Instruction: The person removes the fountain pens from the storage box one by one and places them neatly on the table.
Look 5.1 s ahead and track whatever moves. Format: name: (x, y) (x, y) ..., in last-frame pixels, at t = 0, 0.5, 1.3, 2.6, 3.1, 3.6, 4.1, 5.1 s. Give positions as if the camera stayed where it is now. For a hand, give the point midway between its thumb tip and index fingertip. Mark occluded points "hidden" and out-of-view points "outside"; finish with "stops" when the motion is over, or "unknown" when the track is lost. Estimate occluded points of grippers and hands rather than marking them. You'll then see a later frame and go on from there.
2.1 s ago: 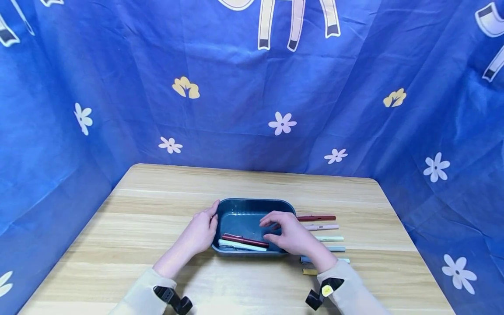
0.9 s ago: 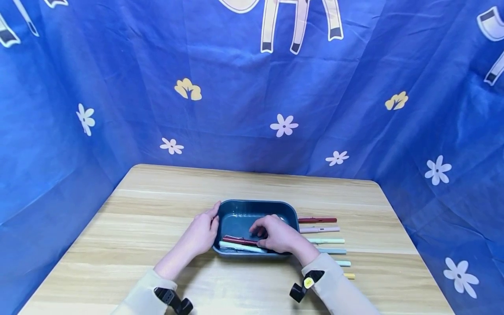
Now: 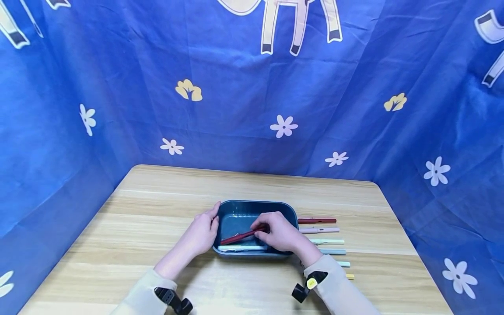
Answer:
dark red fountain pen: (244, 234) (246, 231) (259, 221) (300, 228) (315, 240) (324, 262) (329, 281) (331, 287)
right hand: (239, 233) (240, 230) (260, 222) (305, 233) (322, 246) (331, 267) (335, 282) (333, 290)

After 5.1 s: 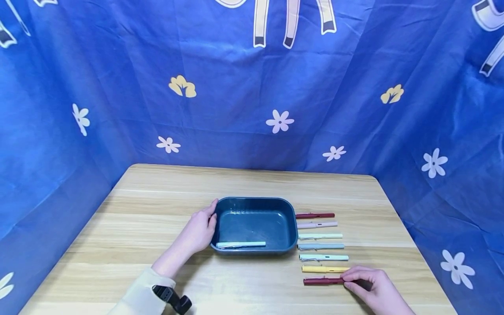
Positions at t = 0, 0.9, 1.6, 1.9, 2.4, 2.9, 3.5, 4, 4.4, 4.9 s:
pale mint fountain pen: (241, 244) (241, 244) (241, 244) (241, 244) (241, 244) (241, 244) (239, 244) (240, 242) (239, 235) (242, 230)
right hand: (331, 285) (329, 264) (307, 238) (296, 230) (268, 224) (239, 227) (227, 242) (234, 243) (232, 234) (237, 229)

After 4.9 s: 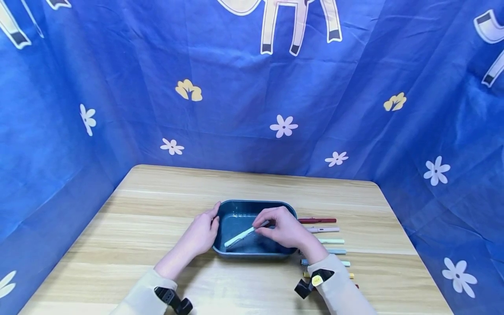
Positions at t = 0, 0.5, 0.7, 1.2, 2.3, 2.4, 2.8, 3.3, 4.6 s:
pale mint fountain pen: (246, 233) (256, 227) (263, 228) (278, 235) (317, 258) (321, 261) (330, 273) (335, 285) hidden
right hand: (240, 232) (254, 227) (262, 228) (280, 237) (319, 262) (322, 266) (332, 278) (337, 290) unknown

